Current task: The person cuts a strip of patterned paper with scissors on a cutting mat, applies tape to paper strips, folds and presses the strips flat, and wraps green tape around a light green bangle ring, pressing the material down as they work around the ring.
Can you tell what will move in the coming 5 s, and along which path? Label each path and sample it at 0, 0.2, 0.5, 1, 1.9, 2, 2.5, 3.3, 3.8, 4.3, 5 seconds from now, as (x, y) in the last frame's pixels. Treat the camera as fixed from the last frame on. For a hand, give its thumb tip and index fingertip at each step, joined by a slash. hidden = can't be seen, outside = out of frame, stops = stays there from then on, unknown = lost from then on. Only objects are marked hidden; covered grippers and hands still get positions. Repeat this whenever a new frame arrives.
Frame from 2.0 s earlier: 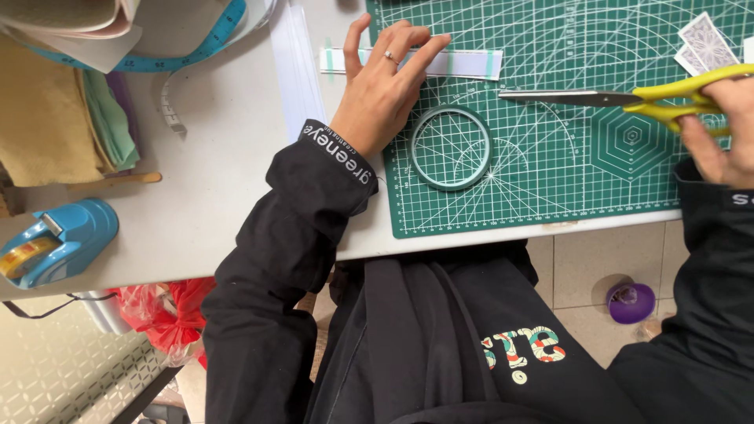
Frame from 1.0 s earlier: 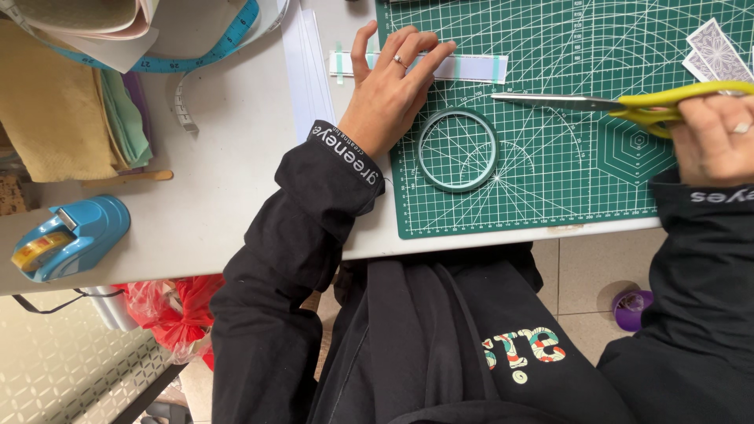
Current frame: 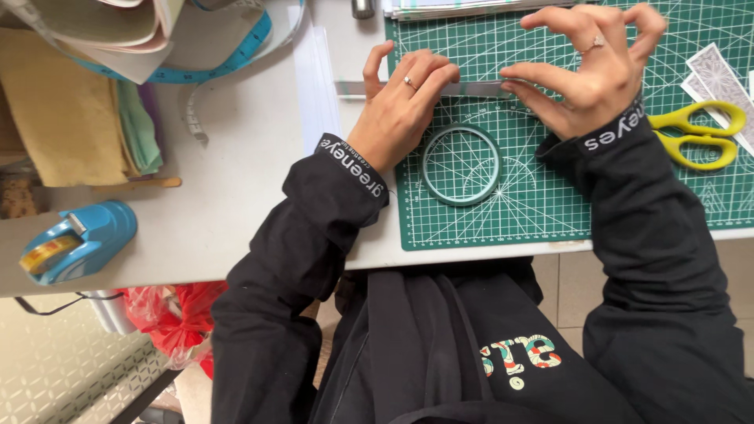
paper strip with green tape bands: (434, 88) (433, 91) (429, 82) (427, 86) (444, 67) (444, 68) (454, 77) (464, 60) (464, 60) (471, 63) (488, 48)
left hand: (426, 89)/(454, 70) (421, 93)/(452, 76) (433, 93)/(456, 75) (443, 91)/(455, 76) (427, 75)/(427, 36) (427, 73)/(428, 50) (429, 80)/(438, 75) (411, 54)/(407, 35) (411, 63)/(414, 44) (412, 67)/(412, 60) (404, 59)/(408, 45)
right hand: (516, 85)/(513, 69) (511, 96)/(513, 82) (509, 94)/(517, 93) (507, 91)/(510, 87) (544, 70)/(544, 69) (546, 71)/(545, 69) (543, 74)/(542, 68) (561, 63)/(557, 61) (561, 63)/(557, 61) (564, 64)/(561, 62) (594, 54)/(591, 48)

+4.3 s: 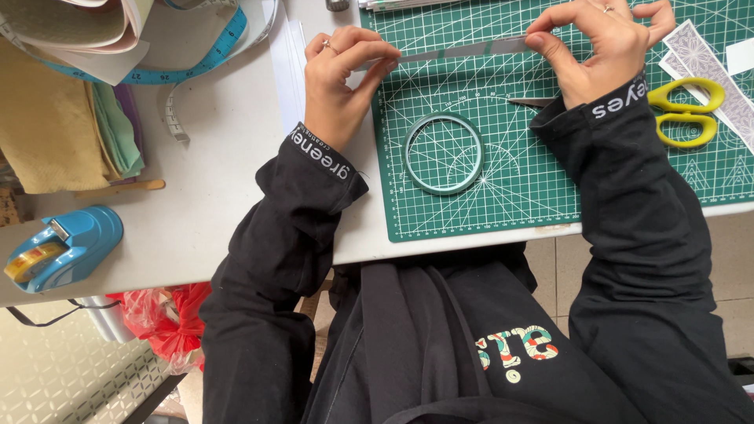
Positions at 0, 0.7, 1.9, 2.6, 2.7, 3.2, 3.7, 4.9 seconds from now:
paper strip with green tape bands: (452, 52) (468, 36) (479, 37) (475, 39) (463, 33) (425, 24) (403, 59) (404, 65)
left hand: (395, 59)/(393, 52) (386, 52)/(388, 37) (386, 53)/(387, 41) (431, 101)/(436, 75) (437, 109)/(438, 83) (443, 116)/(449, 73) (410, 68)/(415, 61) (415, 71)/(417, 67)
right hand: (546, 49)/(543, 47) (575, 38)/(572, 33) (579, 22)/(581, 8) (548, 40)/(534, 11) (506, 72)/(512, 26) (475, 97)/(474, 81) (509, 64)/(532, 36) (491, 75)/(509, 39)

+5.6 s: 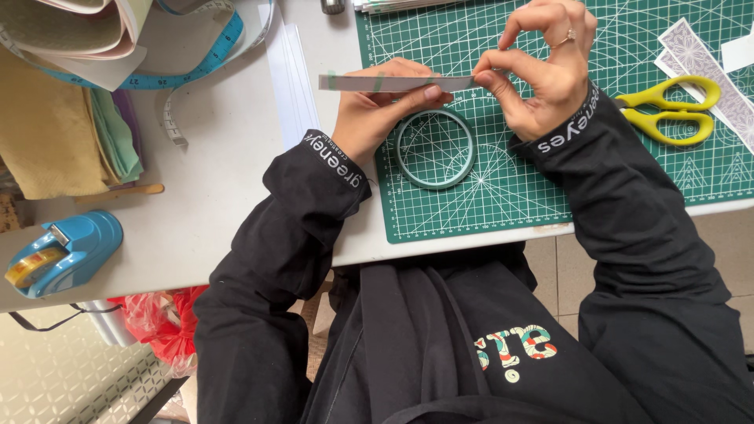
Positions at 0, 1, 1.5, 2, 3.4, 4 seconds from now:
paper strip with green tape bands: (403, 84) (419, 86) (436, 77) (446, 70) (466, 85) (481, 91)
left hand: (429, 93)/(434, 80) (440, 99)/(446, 79) (441, 89)/(435, 47) (431, 81)/(437, 64) (437, 95)/(441, 86) (440, 99)/(445, 93)
right hand: (477, 77)/(488, 70) (451, 94)/(449, 59) (466, 83)/(463, 63) (447, 87)/(449, 55) (448, 96)/(441, 66) (449, 105)/(451, 71)

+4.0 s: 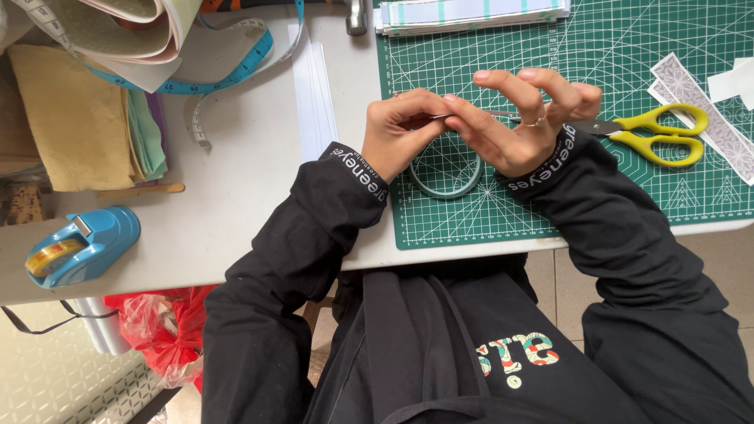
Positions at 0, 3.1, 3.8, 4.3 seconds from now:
paper strip with green tape bands: (485, 114) (470, 13) hidden hidden
gray patterned paper strip: (707, 114) (715, 34) (476, 116) (476, 102)
left hand: (446, 120)/(451, 115) (479, 148)/(475, 125) (411, 108)/(404, 104) (350, 85)/(311, 85)
right hand: (455, 125)/(458, 94) (685, 53)/(704, 39) (509, 95)/(516, 86) (509, 125)/(517, 90)

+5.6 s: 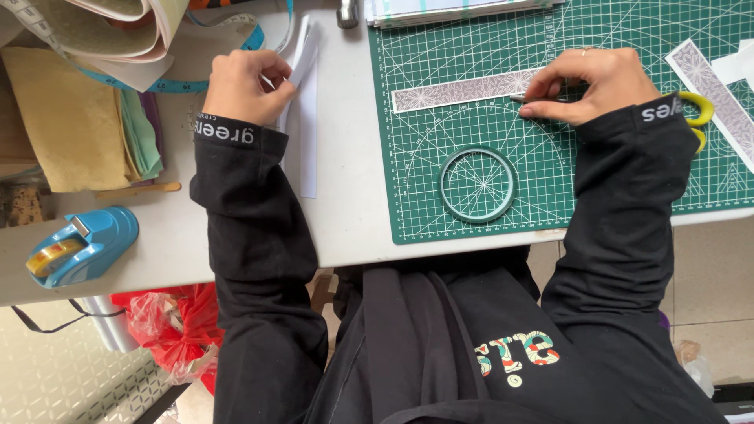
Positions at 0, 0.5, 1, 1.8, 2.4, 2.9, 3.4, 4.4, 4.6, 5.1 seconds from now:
plain white paper strip: (296, 73) (295, 66) (306, 64) (479, 88) (472, 92) stops
plain white paper strip: (295, 100) (297, 95) (301, 92) (310, 87) stops
left hand: (289, 80)/(289, 71) (295, 70)/(281, 74) (300, 79)/(292, 64) (439, 109)/(436, 98) (418, 114)/(417, 98) (410, 110)/(419, 91) (413, 104)/(419, 89) (393, 103)/(412, 82) (389, 98)/(412, 80) (386, 90)/(416, 80)
right hand: (527, 112)/(532, 88) (526, 140)/(531, 120) (530, 139)/(530, 113) (520, 82)/(521, 68) (534, 76)/(532, 70) (548, 79)/(545, 69) (546, 79)/(545, 67) stops

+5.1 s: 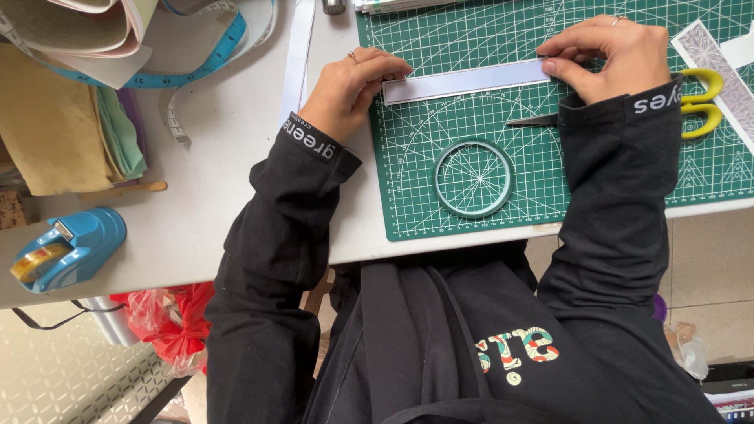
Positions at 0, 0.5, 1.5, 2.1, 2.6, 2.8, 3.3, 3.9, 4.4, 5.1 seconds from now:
green tape roll: (472, 178) (472, 178) (466, 134) (486, 102) (473, 97) (472, 112) (473, 101) (470, 103) (460, 119) (457, 134)
left hand: (379, 77)/(410, 66) (460, 157)/(459, 132) (459, 142)/(464, 109) (451, 122)/(461, 96) (448, 118)/(460, 92) (455, 132)/(464, 104) (449, 125)/(454, 101) (447, 124)/(451, 102) (451, 135)/(454, 111) (454, 147)/(463, 126)
right hand: (550, 61)/(549, 46) (514, 86)/(515, 76) (499, 132)/(493, 106) (515, 105)/(521, 75) (509, 104)/(518, 59) (500, 107)/(501, 84) (501, 117)/(504, 77) (486, 101)/(492, 69) (474, 122)/(477, 99) (476, 128)/(478, 119)

